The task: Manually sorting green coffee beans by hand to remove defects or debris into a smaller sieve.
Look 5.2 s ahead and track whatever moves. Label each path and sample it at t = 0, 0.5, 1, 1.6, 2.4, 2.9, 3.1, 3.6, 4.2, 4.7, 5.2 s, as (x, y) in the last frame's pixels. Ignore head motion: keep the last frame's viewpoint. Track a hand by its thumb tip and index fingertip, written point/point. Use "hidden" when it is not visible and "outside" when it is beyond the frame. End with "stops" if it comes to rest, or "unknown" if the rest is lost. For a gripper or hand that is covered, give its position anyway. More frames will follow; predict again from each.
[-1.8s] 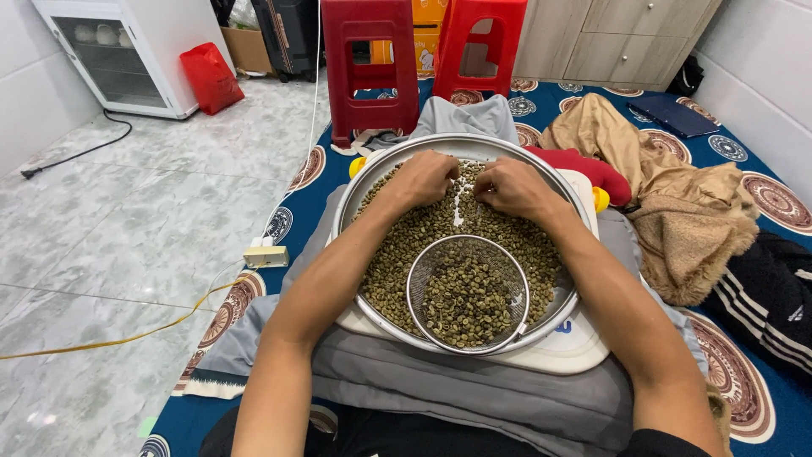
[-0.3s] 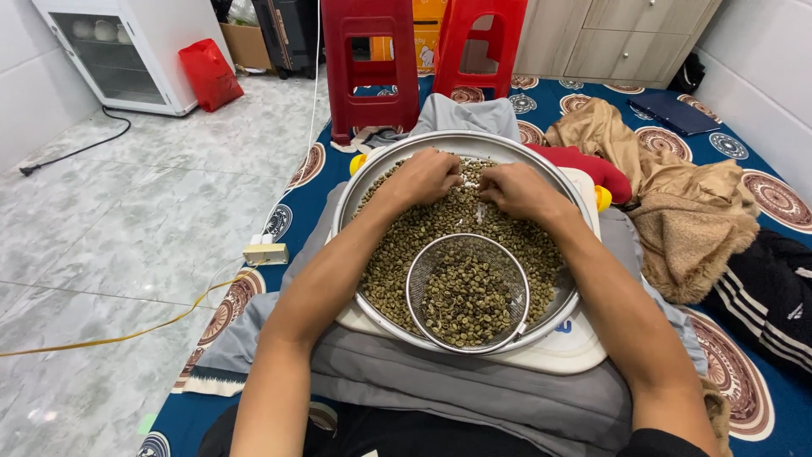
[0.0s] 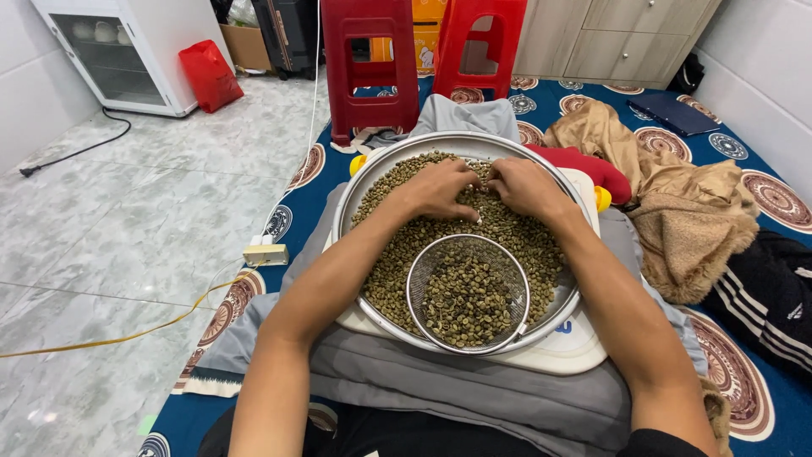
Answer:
green coffee beans: (482, 208) (468, 212) (467, 210) (468, 215) (467, 214) stops
left hand: (481, 217)/(476, 187) (461, 183)/(458, 186) (463, 177)/(461, 180) (482, 196)/(481, 201) (461, 193)/(461, 192) (457, 188)/(452, 191) (456, 188)/(450, 189) (475, 188)/(475, 186) (455, 232)/(471, 205) (458, 177)/(459, 177) (460, 183)/(462, 183)
right hand: (492, 185)/(497, 182) (495, 180)/(498, 176) (488, 191)/(486, 185) (481, 187)/(481, 181) (480, 199)/(484, 195) (487, 190)/(486, 189) (489, 191)/(486, 183) (489, 190)/(489, 184) (472, 236)/(471, 192) (491, 181)/(493, 179) (493, 187)/(492, 184)

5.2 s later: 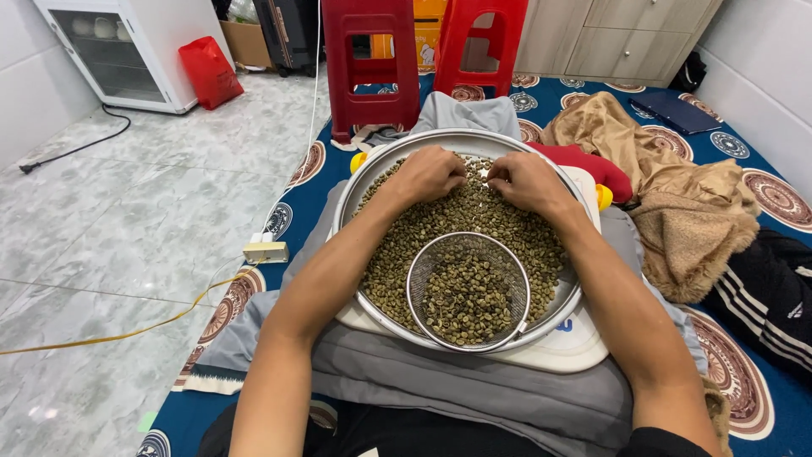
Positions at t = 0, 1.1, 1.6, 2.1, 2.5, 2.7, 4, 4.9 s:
green coffee beans: (469, 206) (448, 224) (466, 210) stops
left hand: (461, 181)/(463, 180) (467, 210)/(461, 204) (456, 188)/(455, 184) (458, 187)/(455, 185) (456, 184)/(455, 182) (450, 175)/(466, 168) (458, 192)/(458, 190) (455, 184)/(449, 184)
right hand: (494, 185)/(493, 181) (466, 220)/(465, 223) (479, 204)/(479, 198) (486, 191)/(487, 191) (489, 188)/(486, 190) (487, 189)/(485, 190) (486, 192)/(481, 185) (487, 192)/(484, 183)

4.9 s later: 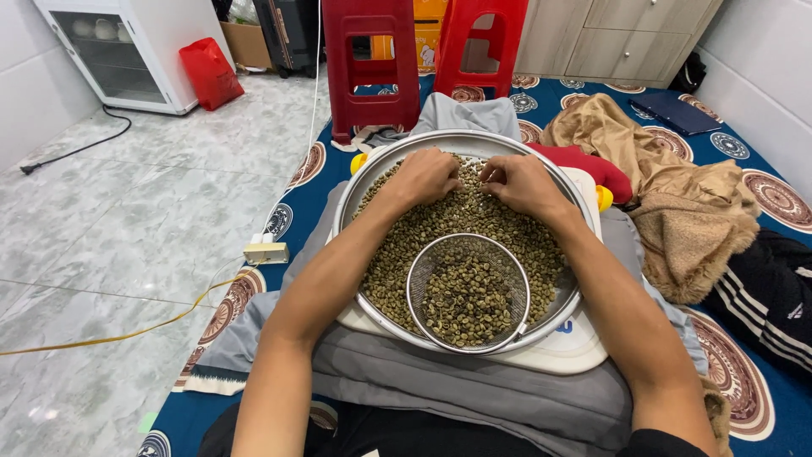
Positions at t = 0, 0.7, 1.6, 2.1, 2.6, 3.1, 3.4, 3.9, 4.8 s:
green coffee beans: (468, 207) (469, 217) (467, 207) (469, 206) (469, 207) (467, 207) (449, 207) (443, 176) (468, 210)
left hand: (455, 184)/(449, 184) (478, 203)/(475, 206) (462, 190)/(456, 182) (462, 180)/(456, 174) (456, 187)/(448, 182) (448, 190)/(435, 187) (430, 185)/(426, 176) (483, 254)/(486, 253) (455, 189)/(462, 182)
right hand: (487, 192)/(484, 182) (492, 195)/(487, 180) (479, 189)/(482, 179) (487, 185)/(486, 176) (489, 186)/(492, 182) (484, 177)/(484, 181) (473, 238)/(465, 236) (468, 205)/(466, 182) (486, 193)/(488, 188)

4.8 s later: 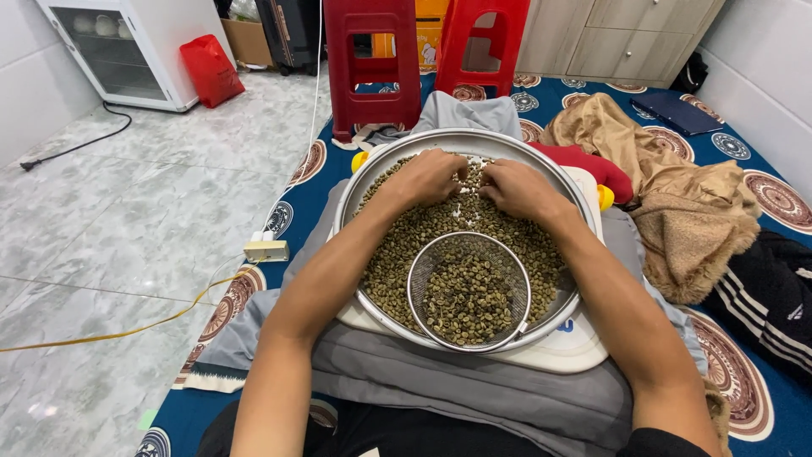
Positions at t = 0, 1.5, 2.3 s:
left hand: (455, 188)/(462, 180) (448, 185)/(448, 181) (450, 200)/(447, 203)

